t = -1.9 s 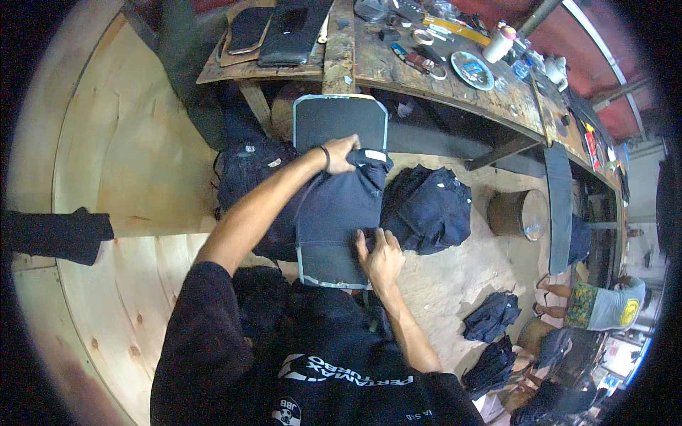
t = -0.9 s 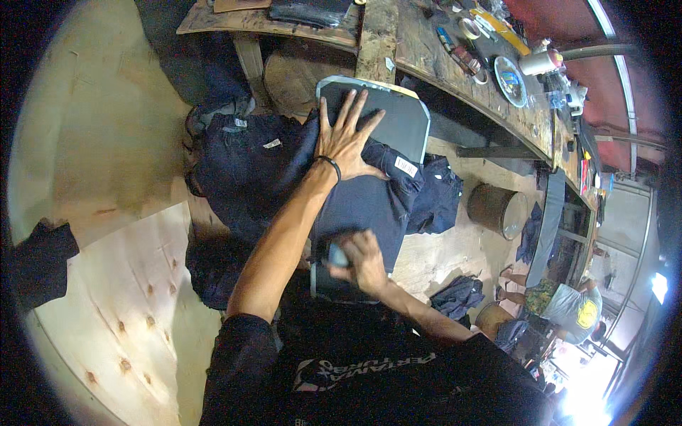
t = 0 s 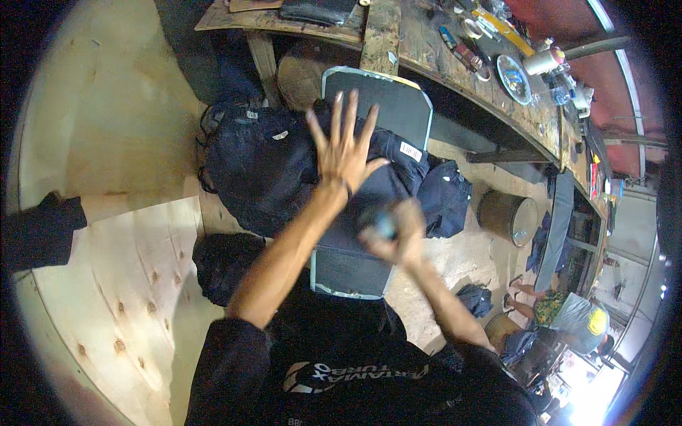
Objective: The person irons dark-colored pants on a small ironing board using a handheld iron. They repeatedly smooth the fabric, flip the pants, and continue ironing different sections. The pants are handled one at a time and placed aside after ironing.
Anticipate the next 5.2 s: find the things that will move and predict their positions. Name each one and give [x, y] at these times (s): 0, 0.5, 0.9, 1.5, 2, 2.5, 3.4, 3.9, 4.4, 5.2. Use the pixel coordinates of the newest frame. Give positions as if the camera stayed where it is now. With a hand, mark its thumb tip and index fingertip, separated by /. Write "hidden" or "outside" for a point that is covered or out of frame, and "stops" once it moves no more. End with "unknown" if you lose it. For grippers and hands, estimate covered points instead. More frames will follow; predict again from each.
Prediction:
dark navy DIOR shorts: [350, 197] [346, 244] [343, 237] [350, 247] [370, 173] [379, 170] [378, 171] [377, 168] [362, 195] [371, 172]
small blue handheld ironing block: [382, 223] [363, 231] [366, 218] [412, 217] [424, 80] [387, 211] [339, 224] [367, 202] [401, 229] [361, 180]
left hand: [383, 159]/[370, 105] [317, 259]/[308, 242] [318, 247]/[304, 236] [352, 234]/[308, 190] [392, 148]/[356, 85] [398, 139]/[380, 81] [406, 138]/[406, 88] [402, 138]/[400, 83] [323, 218]/[308, 209] [364, 130]/[312, 102]
right hand: [360, 222]/[376, 192] [344, 240]/[368, 216] [350, 236]/[371, 207] [387, 210]/[426, 203] [407, 84]/[434, 72] [372, 210]/[390, 197] [323, 237]/[338, 218] [358, 211]/[364, 187] [400, 219]/[404, 215] [348, 174]/[372, 156]

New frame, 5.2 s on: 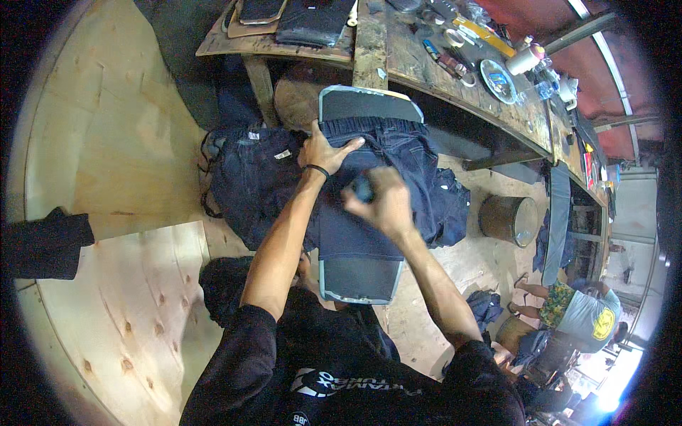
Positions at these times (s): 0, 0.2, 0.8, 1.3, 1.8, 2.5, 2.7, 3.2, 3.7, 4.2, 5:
dark navy DIOR shorts: [371, 183] [373, 182] [363, 211] [353, 277] [323, 255] [357, 211] [358, 203] [353, 218] [355, 220] [353, 223] [356, 198]
small blue handheld ironing block: [362, 190] [347, 205] [404, 228] [382, 294] [349, 294] [365, 244] [359, 224] [329, 284] [351, 291] [383, 201] [407, 135]
left hand: [362, 144]/[310, 121] [363, 146]/[315, 123] [336, 232]/[327, 221] [314, 297]/[300, 314] [260, 237]/[249, 218] [401, 204]/[417, 164] [401, 208]/[393, 177] [405, 205]/[385, 181] [401, 201]/[380, 175] [346, 222]/[314, 198] [363, 163]/[321, 132]
right hand: [350, 184]/[371, 166] [335, 210]/[350, 192] [397, 215]/[423, 186] [369, 285]/[397, 253] [341, 300]/[360, 265] [354, 242]/[385, 218] [346, 232]/[371, 209] [334, 286]/[337, 262] [352, 299]/[348, 272] [373, 210]/[396, 185] [394, 146]/[419, 134]

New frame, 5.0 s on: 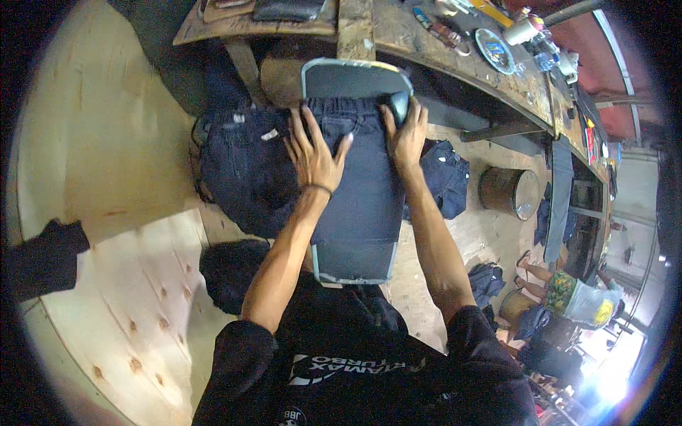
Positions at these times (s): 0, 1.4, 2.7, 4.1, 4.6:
dark navy DIOR shorts: [346, 176] [362, 165] [341, 216] hidden hidden
small blue handheld ironing block: [399, 106] [353, 212] [382, 233] [333, 349] [336, 361]
left hand: [352, 139]/[305, 109] [362, 147]/[331, 82] [308, 221]/[295, 209] [300, 218]/[299, 205] [302, 254]/[304, 235]
right hand: [385, 119]/[411, 105] [358, 225]/[356, 197] [371, 211]/[372, 207] [347, 339]/[344, 345] [352, 352]/[353, 356]

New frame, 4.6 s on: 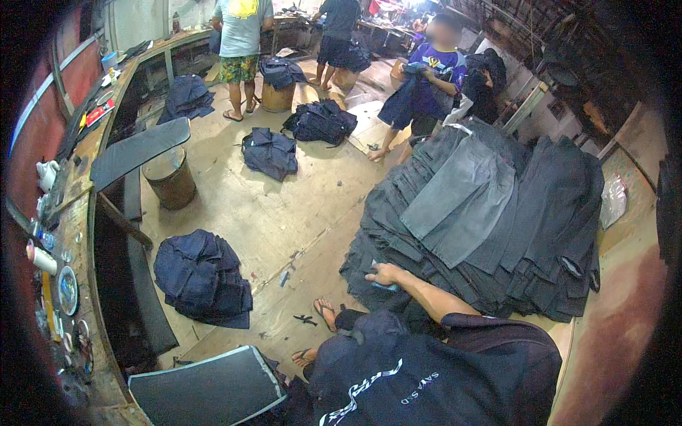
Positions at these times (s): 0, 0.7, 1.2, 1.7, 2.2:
dark navy DIOR shorts: hidden [292, 381] [285, 326] [274, 331] [271, 347]
small blue handheld ironing block: [385, 283] [379, 274] [467, 143] [464, 174] [496, 157]
left hand: [299, 375]/[286, 378] [309, 382]/[292, 390] [288, 326]/[263, 331] [280, 332]/[255, 339] [280, 344]/[257, 352]
right hand: [365, 278]/[373, 267] [359, 271]/[363, 261] [453, 124]/[462, 120] [453, 159]/[467, 157] [487, 136]/[512, 133]

